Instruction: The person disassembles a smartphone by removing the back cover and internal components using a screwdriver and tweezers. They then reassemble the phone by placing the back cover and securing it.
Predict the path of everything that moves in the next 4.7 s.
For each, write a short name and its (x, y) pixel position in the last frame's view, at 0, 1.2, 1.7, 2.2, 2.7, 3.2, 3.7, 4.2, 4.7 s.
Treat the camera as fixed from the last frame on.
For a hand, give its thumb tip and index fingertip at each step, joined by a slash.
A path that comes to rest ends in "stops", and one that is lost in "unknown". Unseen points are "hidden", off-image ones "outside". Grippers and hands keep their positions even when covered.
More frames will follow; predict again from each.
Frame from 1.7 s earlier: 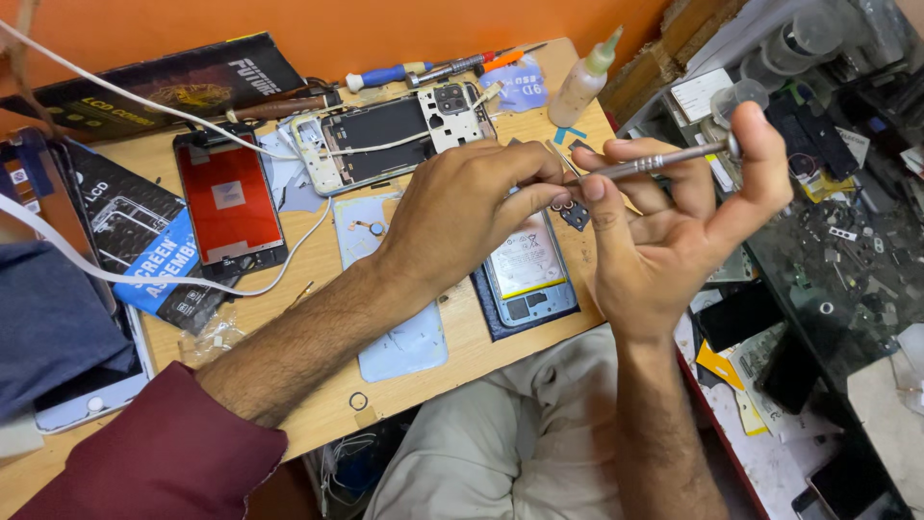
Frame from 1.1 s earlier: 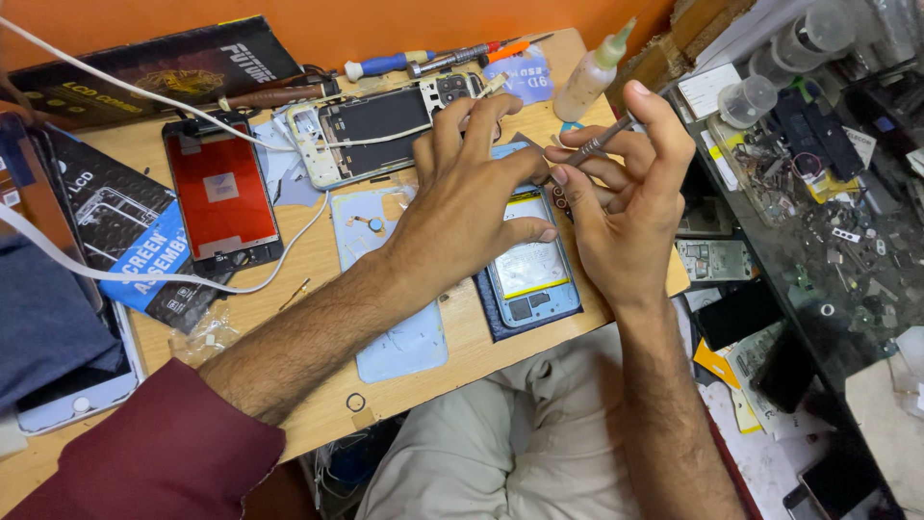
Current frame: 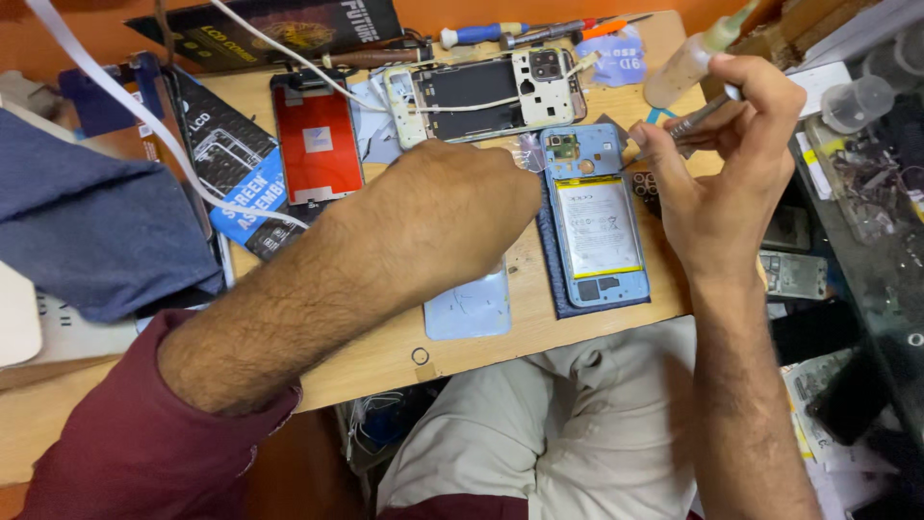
silver precision screwdriver: (687, 121) (688, 132) (766, 112) (771, 124) (788, 138) (713, 124) (704, 133) (691, 135) (702, 121)
left hand: (501, 225)/(494, 220) (525, 198)/(485, 188) (590, 168)/(584, 149) (607, 183)/(590, 159) (461, 205)/(455, 203) (451, 216)/(455, 208) (473, 228)/(468, 212) (596, 241)/(607, 185) (613, 238)/(615, 183)
right hand: (641, 120)/(722, 53) (640, 140)/(734, 44) (688, 134)/outside (688, 139)/outside (725, 143)/outside (675, 152)/(825, 74) (683, 154)/(760, 76) (734, 108)/(750, 60) (715, 111)/(748, 55)

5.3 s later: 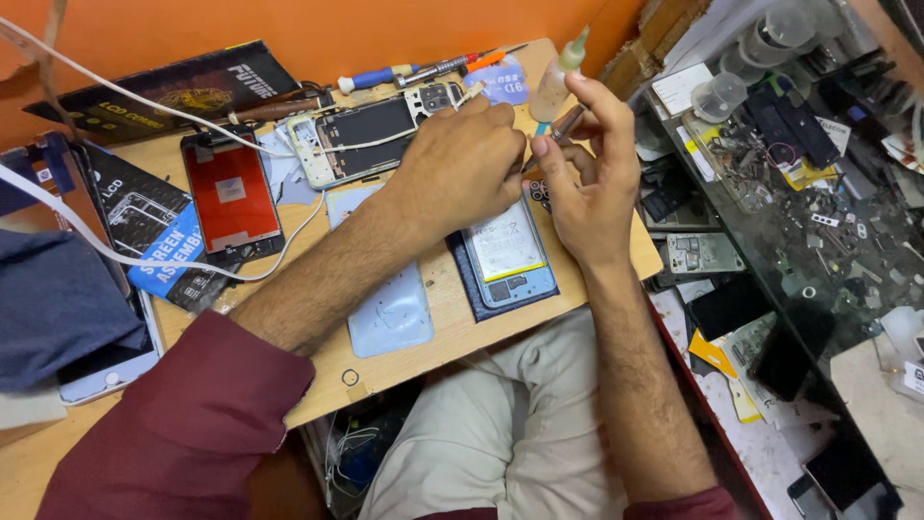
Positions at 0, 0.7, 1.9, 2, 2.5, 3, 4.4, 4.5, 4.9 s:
silver precision screwdriver: (556, 133) (624, 226) (578, 241) (582, 235) (568, 230) (586, 227) (600, 267) (597, 268) (586, 271)
left hand: (515, 178)/(501, 163) (547, 162)/(510, 145) (529, 273)/(529, 249) (526, 272)/(532, 244) (481, 263)/(489, 235) (501, 264)/(493, 233) (421, 282)/(402, 276) (399, 294)/(380, 284) (364, 342)/(359, 310)
right hand: (539, 134)/(578, 65) (614, 230)/(684, 185) (598, 227)/(613, 206) (595, 233)/(615, 209) (548, 241)/(579, 212) (571, 242)/(596, 214) (592, 275)/(653, 238) (588, 276)/(649, 242) (581, 277)/(632, 248)

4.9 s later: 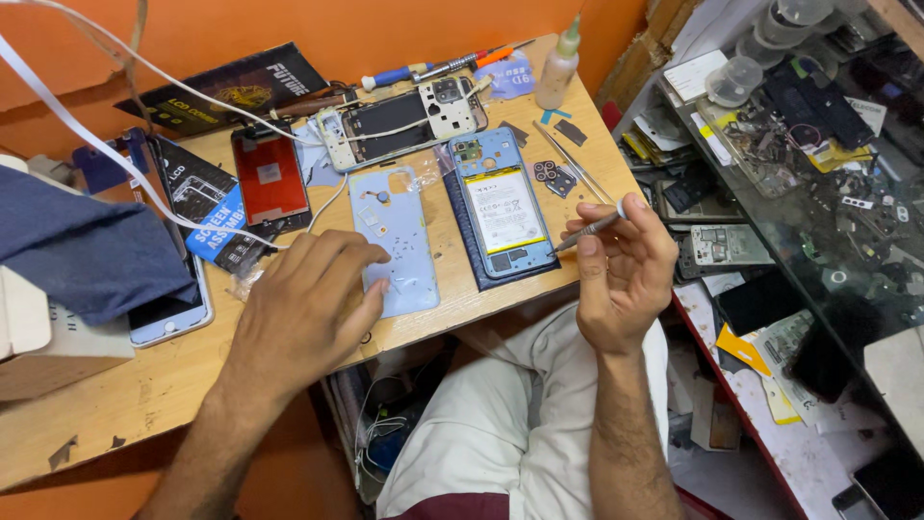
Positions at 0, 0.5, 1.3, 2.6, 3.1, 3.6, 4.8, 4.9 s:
silver precision screwdriver: (588, 231) (569, 230) (582, 221) (578, 226) (582, 221) (585, 218) hidden hidden
round white charging cable: (224, 104) (224, 104) (224, 104) outside outside outside hidden hidden
flat white cable: (123, 163) (123, 163) (123, 163) outside outside outside hidden hidden
left hand: (378, 293)/(374, 263) (479, 328)/(476, 308) (289, 235)/(273, 229) outside outside outside unknown
right hand: (584, 239)/(631, 205) (579, 216)/(598, 194) (575, 219)/(609, 198) (562, 228)/(592, 208) (564, 225)/(593, 202) (565, 222)/(598, 200) (566, 214)/(624, 180) (566, 214)/(622, 180)

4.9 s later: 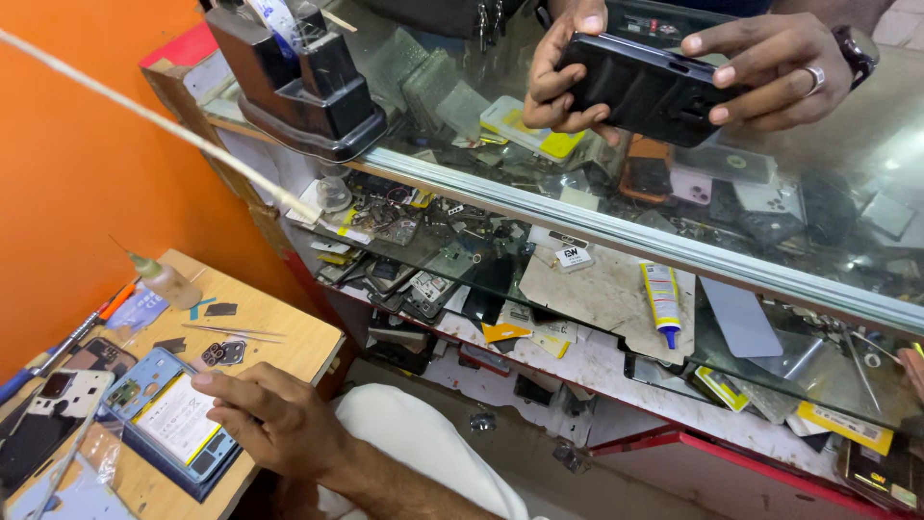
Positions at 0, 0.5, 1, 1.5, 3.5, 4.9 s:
round white charging cable: (159, 123) (320, 148) (327, 97) (353, 80) hidden hidden
left hand: outside/(9, 183) (43, 102)/(96, 102) (53, 67)/(118, 54) (51, 15)/outside unknown
right hand: (195, 409)/(189, 369) (201, 413)/(198, 377) (203, 423)/(192, 399) (207, 420)/(197, 403) (243, 387)/(245, 323) (242, 381)/(270, 323)

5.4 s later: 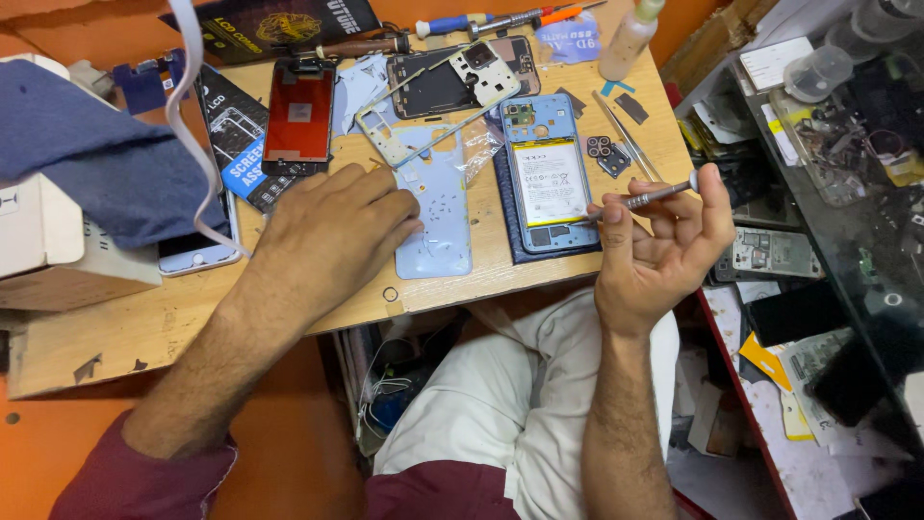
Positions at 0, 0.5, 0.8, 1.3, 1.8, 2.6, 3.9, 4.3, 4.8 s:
silver precision screwdriver: (642, 199) (611, 195) (592, 194) (593, 198) (614, 194) (685, 164) (671, 159) (665, 127) (592, 114)
flat white cable: (195, 149) (195, 149) (195, 149) (195, 149) (195, 149) (195, 149) outside outside outside
left hand: (415, 233)/(402, 216) (519, 235)/(516, 201) (541, 251)/(531, 206) (546, 253)/(547, 210) (547, 254)/(547, 214) (440, 206)/(435, 205) (389, 61)/(409, 41) (465, 98)/(472, 33) (538, 80)/(531, 52)
right hand: (614, 206)/(705, 182) (589, 204)/(637, 172) (606, 184)/(636, 153) (603, 193)/(639, 155) (601, 210)/(662, 159) (659, 167)/(780, 143) (647, 164)/(761, 111) (646, 144)/(694, 102) (585, 157)/(595, 147)

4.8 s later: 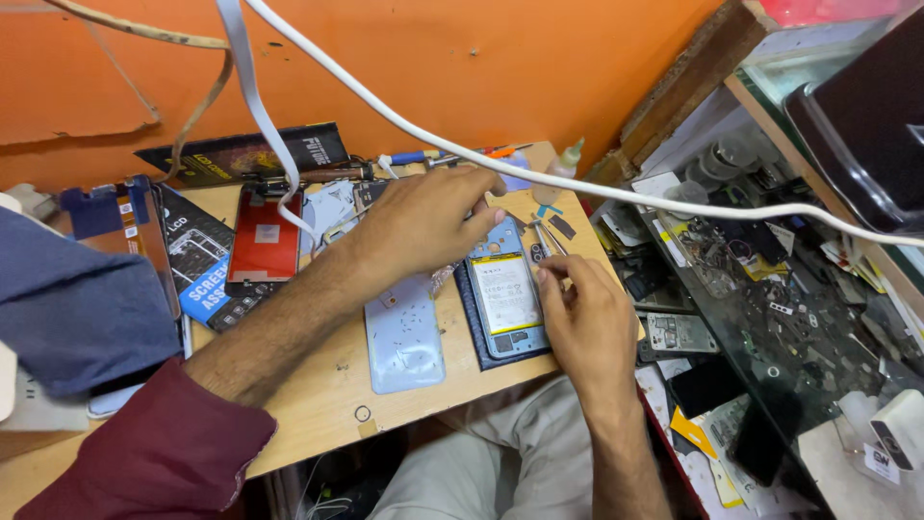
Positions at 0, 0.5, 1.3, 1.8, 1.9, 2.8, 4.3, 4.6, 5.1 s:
silver precision screwdriver: (541, 240) (546, 259) stops
blue smartphone with exposed battery: (505, 287) (507, 286) (517, 280) (562, 267) (563, 266) (588, 292) (523, 295) (523, 297) (530, 300)
left hand: (499, 216)/(489, 191) (474, 289)/(475, 219) (484, 283)/(485, 210) (550, 263)/(544, 196) (548, 262)/(540, 189) (563, 274)/(589, 228) (492, 292)/(506, 275) (490, 293)/(503, 278) (507, 297)/(518, 278)
right hand: (541, 276)/(546, 266) (489, 311)/(544, 266) (523, 285)/(539, 255) (566, 287)/(575, 260) (563, 288)/(576, 260) (575, 302)/(595, 276) (576, 338)/(573, 306) stops

